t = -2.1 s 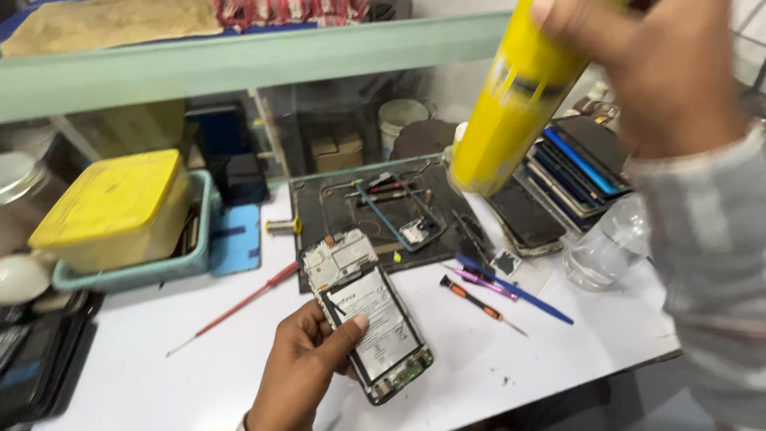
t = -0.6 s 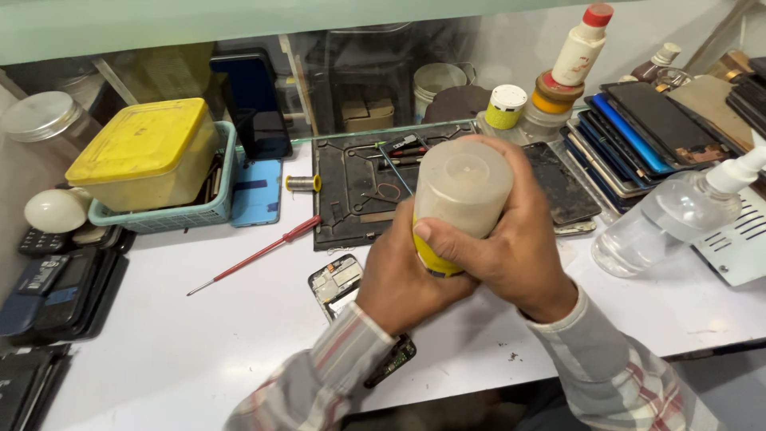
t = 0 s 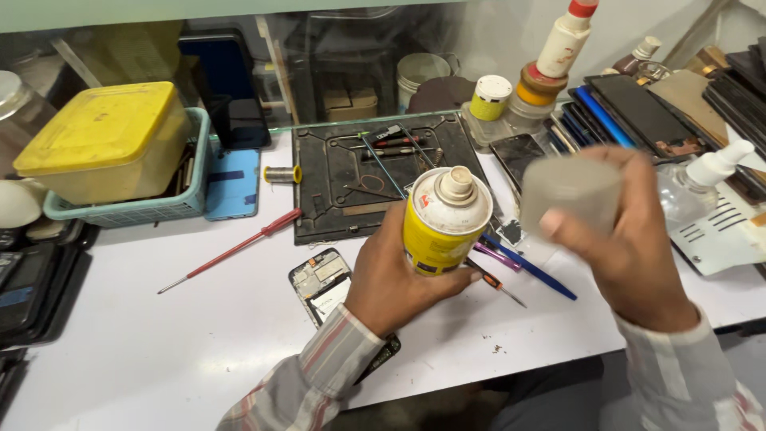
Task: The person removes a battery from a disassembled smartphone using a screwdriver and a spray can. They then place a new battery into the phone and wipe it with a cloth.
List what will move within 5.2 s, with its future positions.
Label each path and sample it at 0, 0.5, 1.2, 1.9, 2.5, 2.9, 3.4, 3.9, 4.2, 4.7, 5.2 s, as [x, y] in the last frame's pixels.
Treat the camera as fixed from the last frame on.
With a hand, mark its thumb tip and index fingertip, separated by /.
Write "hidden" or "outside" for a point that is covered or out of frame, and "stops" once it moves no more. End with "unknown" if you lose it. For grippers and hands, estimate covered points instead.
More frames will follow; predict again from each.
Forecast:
disassembled smartphone with battery: [333, 299] [333, 299] [333, 299] [339, 311] [348, 310] [356, 313] [360, 320] [369, 317] [354, 312] [335, 321] [335, 299]
yellow spray can: [443, 227] [442, 235] [442, 235] [442, 235] [442, 235] [442, 235] [442, 235] [442, 235] [442, 235] [443, 233] [455, 241]
translucent plastic cap: [571, 201] [559, 302] [560, 284] stops
left hand: [476, 278]/[431, 200] [404, 281]/[360, 208] [298, 300]/[290, 291] [312, 322]/[309, 321] [345, 331]/[351, 304] [353, 336]/[357, 300] [353, 332]/[359, 305] [343, 319]/[364, 305] [341, 320]/[353, 298] [331, 325]/[338, 302] [333, 302]/[340, 282]
right hand: [552, 215]/[577, 152] [552, 329]/[561, 261] [469, 304]/[516, 241] [352, 365]/[392, 291] [411, 353]/[401, 343] [431, 344]/[412, 347] [446, 328]/[410, 345] [453, 325]/[418, 341] [468, 313]/[453, 322] [435, 239]/[482, 168] [438, 251]/[492, 182]

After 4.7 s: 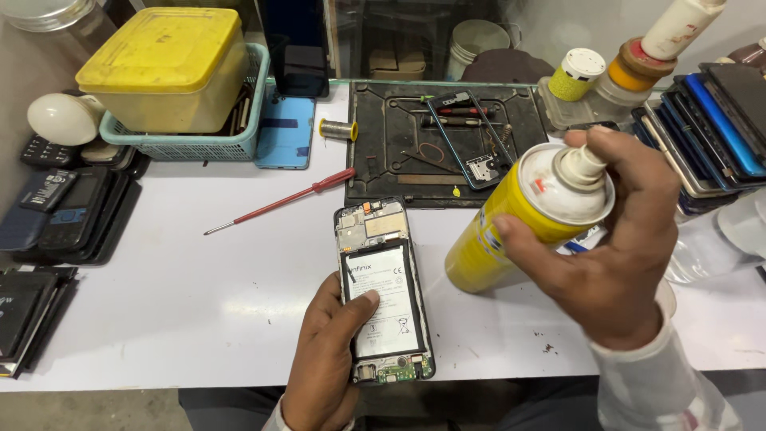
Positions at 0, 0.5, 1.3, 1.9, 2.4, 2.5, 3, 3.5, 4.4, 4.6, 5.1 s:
disassembled smartphone with battery: [383, 293] [388, 271] [434, 200] [442, 223] [438, 231] [439, 231] [438, 230] [437, 227] [432, 219] stops
yellow spray can: [527, 219] [539, 231] [547, 268] [531, 286] [525, 286] [526, 286] [528, 283] [575, 225] [572, 203] [607, 182] [607, 171]
left hand: [372, 295]/[378, 272] [378, 272]/[384, 252] [438, 209]/[437, 168] [445, 227]/[452, 181] [441, 228]/[452, 186] [441, 228]/[452, 187] [440, 227]/[450, 187] [434, 196]/[451, 190] [419, 174]/[449, 185] [419, 174]/[446, 183] [415, 175]/[441, 183]
right hand: [509, 224]/[599, 150] [509, 238]/[612, 168] [512, 273]/[524, 180] [509, 310]/[499, 229] [507, 312]/[493, 232] [508, 312]/[494, 232] [513, 312]/[500, 230] [563, 244]/[614, 143] [580, 205]/[683, 148] [611, 183]/[703, 139] [590, 197]/[679, 152]

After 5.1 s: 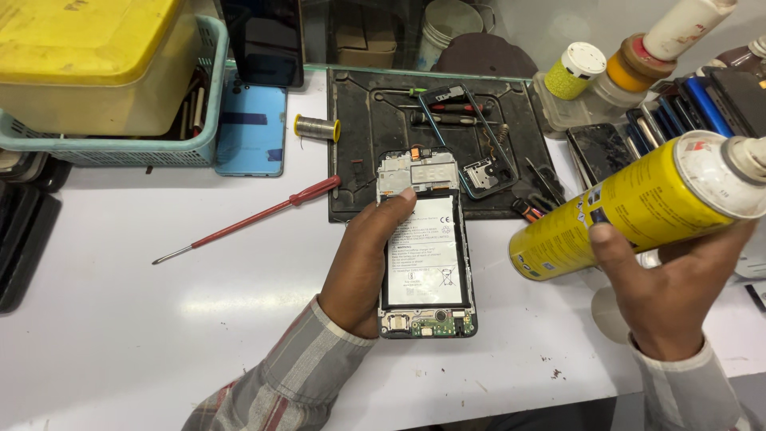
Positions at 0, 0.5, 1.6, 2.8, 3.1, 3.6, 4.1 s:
disassembled smartphone with battery: [425, 243] [427, 245] [432, 242] [415, 236] [414, 236] stops
yellow spray can: [634, 206] [633, 135] [551, 70] stops
orange and black screwdriver: [525, 211] [525, 211] [525, 211] [540, 221] [567, 176] [750, 181] [495, 258]
small purple screwdriver: [578, 235] [578, 235] [578, 235] [578, 235] [578, 235] [578, 235] [471, 258]
left hand: [407, 195]/[434, 201] [406, 197]/[436, 203] [408, 216]/[429, 202] [404, 222]/[416, 193] [404, 223]/[417, 192] [400, 227]/[414, 198] [398, 226]/[409, 197]
right hand: [601, 224]/[697, 178] [605, 163]/[664, 118] [563, 81]/[604, 63] [545, 242]/[558, 226] [571, 176]/[564, 165] [756, 203]/[710, 214] [470, 287]/[496, 278]

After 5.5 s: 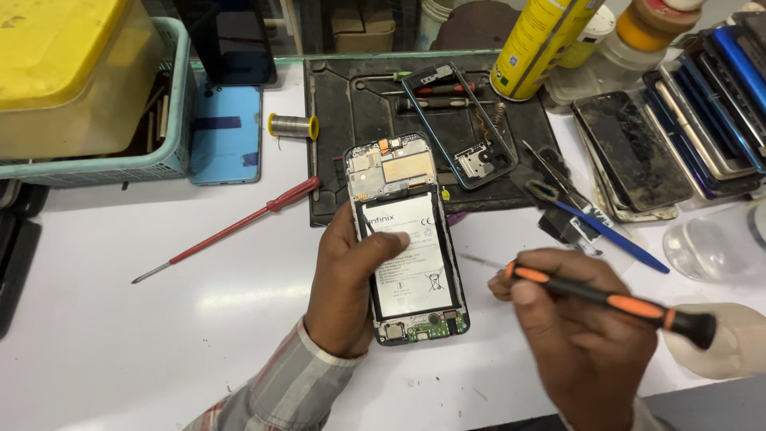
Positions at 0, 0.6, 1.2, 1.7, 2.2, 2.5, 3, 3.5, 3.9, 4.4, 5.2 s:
disassembled smartphone with battery: [406, 238] [402, 238] [401, 241] [407, 246] [413, 246] [409, 242] [404, 242] [410, 243] [414, 247] [419, 254] [425, 259]
orange and black screwdriver: [592, 296] [551, 334] [572, 303] [562, 259] [571, 332] [569, 361] [571, 317] [571, 317] [581, 319] [579, 286] [582, 281]
left hand: [401, 241]/[402, 196] [420, 241]/[399, 201] [430, 237]/[401, 199] [440, 249]/[412, 204] [441, 243]/[416, 207] [437, 237]/[409, 204] [438, 241]/[409, 205] [438, 238]/[411, 204] [439, 241]/[418, 205] [451, 253]/[423, 208] [468, 278]/[434, 212]
right hand: [528, 282]/[536, 256] [487, 300]/[512, 278] [496, 271]/[504, 259] [523, 258]/[508, 257] [506, 301]/[520, 285] [511, 326]/[530, 308] [509, 300]/[512, 294] [514, 290]/[514, 283] [514, 287]/[531, 275] [511, 265]/[521, 257] [522, 271]/[522, 258]

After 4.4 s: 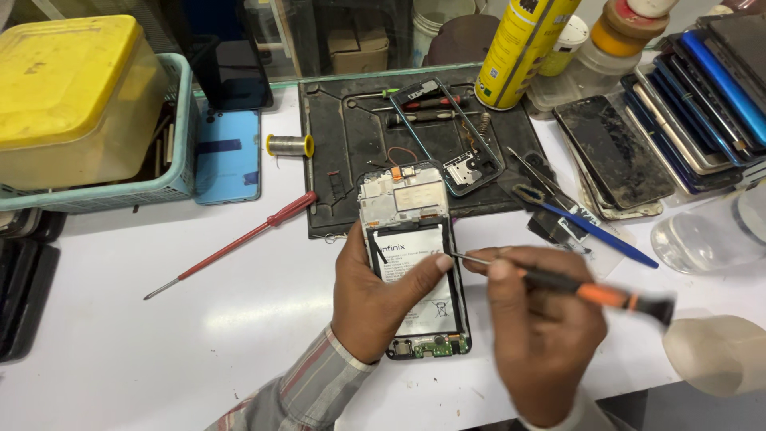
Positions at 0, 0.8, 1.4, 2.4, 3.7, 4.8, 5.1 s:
disassembled smartphone with battery: [413, 261] [419, 265] [418, 262] [418, 272] [411, 270] [409, 277] [408, 278]
orange and black screwdriver: [563, 284] [564, 278] [551, 292] [555, 331] [553, 276] [541, 291] [537, 274]
left hand: [442, 259]/[415, 217] [460, 282]/[426, 220] [451, 273]/[415, 216] [448, 284]/[415, 215] [458, 285]/[405, 217] [449, 292]/[402, 214] [447, 293]/[401, 220]
right hand: [500, 268]/[509, 259] [510, 272]/[511, 260] [500, 274]/[507, 263] [490, 293]/[514, 279] [507, 267]/[505, 262] [487, 281]/[491, 277] [490, 267]/[488, 269]

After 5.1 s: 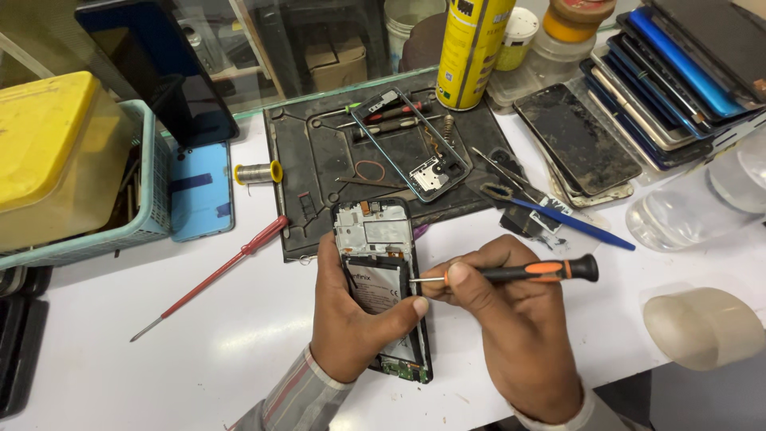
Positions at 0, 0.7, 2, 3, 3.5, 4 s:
disassembled smartphone with battery: [383, 291] [371, 284] [364, 285] [377, 291] [381, 299] [380, 299]
orange and black screwdriver: [505, 274] [479, 391] [508, 351] [493, 358] [505, 337] [500, 301]
left hand: [421, 302]/[372, 233] [399, 290]/[361, 228] [392, 290]/[352, 223] [414, 304]/[368, 228] [413, 318]/[375, 230] [406, 316]/[373, 233]
right hand: [457, 272]/[458, 274] [448, 368]/[473, 354] [449, 335]/[455, 326] [436, 321]/[453, 302] [445, 317]/[447, 307] [452, 293]/[445, 294]

